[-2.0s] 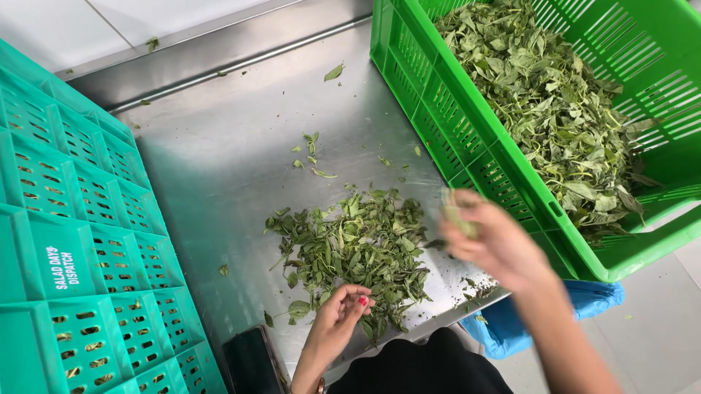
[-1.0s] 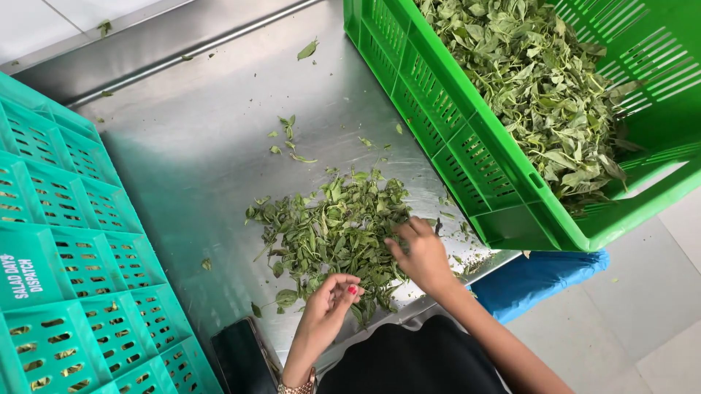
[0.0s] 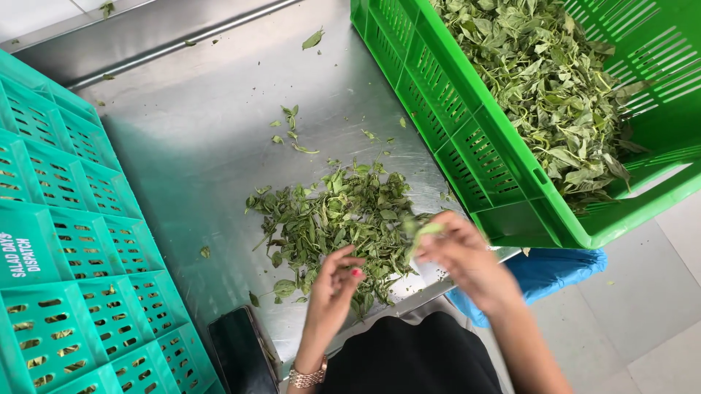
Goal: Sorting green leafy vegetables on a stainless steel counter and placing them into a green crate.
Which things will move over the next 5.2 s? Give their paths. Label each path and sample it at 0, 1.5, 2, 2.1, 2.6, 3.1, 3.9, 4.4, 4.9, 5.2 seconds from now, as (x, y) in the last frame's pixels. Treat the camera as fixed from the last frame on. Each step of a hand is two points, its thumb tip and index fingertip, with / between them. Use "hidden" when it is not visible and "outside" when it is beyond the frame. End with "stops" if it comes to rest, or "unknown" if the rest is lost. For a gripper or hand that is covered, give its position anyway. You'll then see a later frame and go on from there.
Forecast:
leafy sprig with pale stem: hidden (371, 255) (362, 258) (361, 260) (354, 290) (369, 298) (343, 274) (342, 270) stops
left hand: (361, 273)/(354, 249) (340, 282)/(350, 249) (356, 270)/(353, 273) (357, 272)/(359, 279) (352, 286)/(367, 301) (367, 297)/(377, 301) (326, 270)/(329, 260) (323, 266)/(325, 257) (325, 268)/(327, 258) (329, 269)/(332, 261)
right hand: (432, 242)/(433, 227) (386, 252)/(379, 247) (366, 262)/(357, 254) (366, 262)/(358, 256) (371, 272)/(368, 275) (380, 279)/(385, 290) (368, 275)/(361, 270) (350, 281)/(352, 271) (353, 275)/(349, 259) (352, 276)/(351, 271)

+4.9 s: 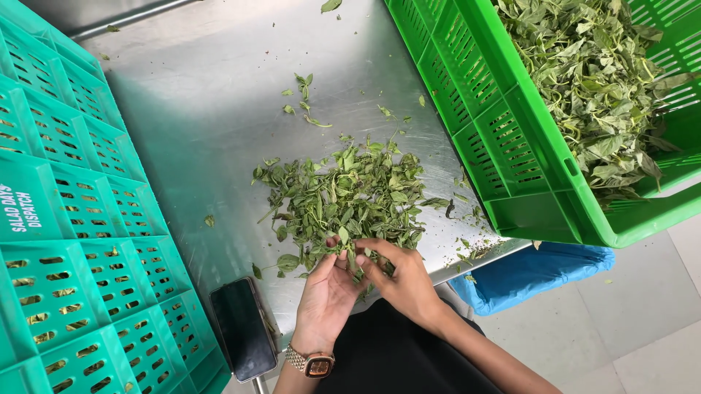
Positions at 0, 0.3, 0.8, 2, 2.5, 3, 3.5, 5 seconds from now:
leafy sprig with pale stem: (350, 254) (351, 252) (247, 210) (454, 306) (416, 289) (395, 271) (377, 263) (404, 290)
plucked green leaves: hidden hidden (401, 290) (485, 289) (461, 305) (690, 150) hidden hidden
left hand: (331, 251)/(334, 242) (335, 253)/(338, 244) (262, 218)/(258, 213) (453, 315)/(450, 316) (428, 297)/(430, 304) (388, 268)/(402, 277) (372, 265)/(381, 268) (392, 291)/(397, 288)
right hand: (361, 261)/(357, 244) (360, 262)/(358, 257) (409, 293)/(412, 294) (479, 288)/(481, 283) (442, 303)/(439, 288) (667, 172)/(699, 169) (387, 282)/(380, 273) (424, 292)/(421, 287)

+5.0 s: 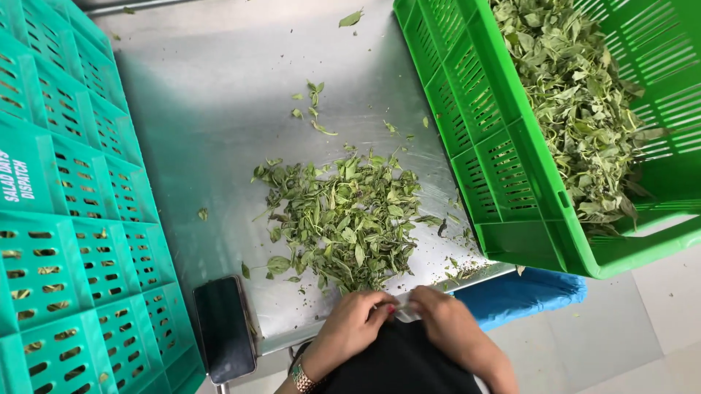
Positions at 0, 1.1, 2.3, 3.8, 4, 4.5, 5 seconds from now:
green leaf cluster: hidden (375, 266) (365, 250) (368, 234) (364, 231) (428, 222) hidden
left hand: (388, 308)/(393, 304) (366, 271)/(361, 259) (358, 249)/(357, 245) (353, 250)/(325, 215) (362, 254)/(354, 236) (352, 265)/(353, 255) (311, 238)/(310, 232)
right hand: (419, 310)/(415, 305) (392, 257)/(388, 253) (369, 241)/(367, 240) (376, 217)/(377, 223) (374, 229)/(371, 229) (450, 207)/(443, 206) (596, 182)/(606, 196)

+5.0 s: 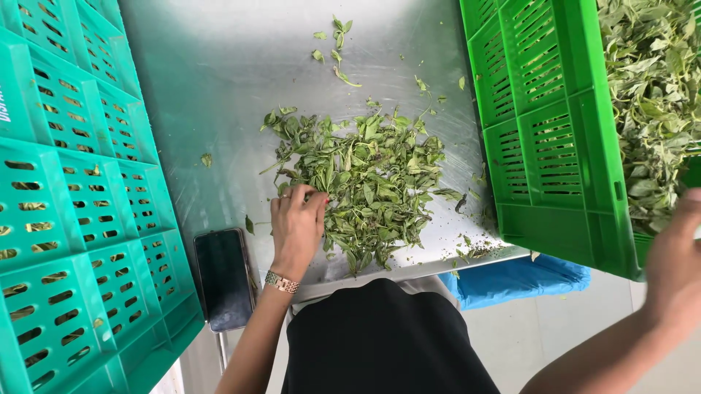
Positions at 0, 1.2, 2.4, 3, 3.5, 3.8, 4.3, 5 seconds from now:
long-stemmed leafy sprig: hidden (332, 179) (390, 219) (382, 224) (378, 231) (383, 231) (346, 216) (341, 209)
plucked green leaves: hidden hidden hidden hidden hidden hidden (392, 266) (486, 252)
left hand: (324, 203)/(324, 195) (326, 193)/(320, 192) (378, 246)/(356, 218) (370, 243)/(372, 234) (369, 237)/(377, 231) (376, 241)/(380, 243) (348, 223)/(351, 224) (345, 234)/(349, 233)
right hand: (689, 197)/(688, 214) (440, 258)/(442, 252) (395, 225)/(396, 223) (411, 221)/(402, 218) (369, 256)/(362, 262) (381, 232)/(378, 247) (371, 234)/(378, 249) (512, 231)/(497, 228)

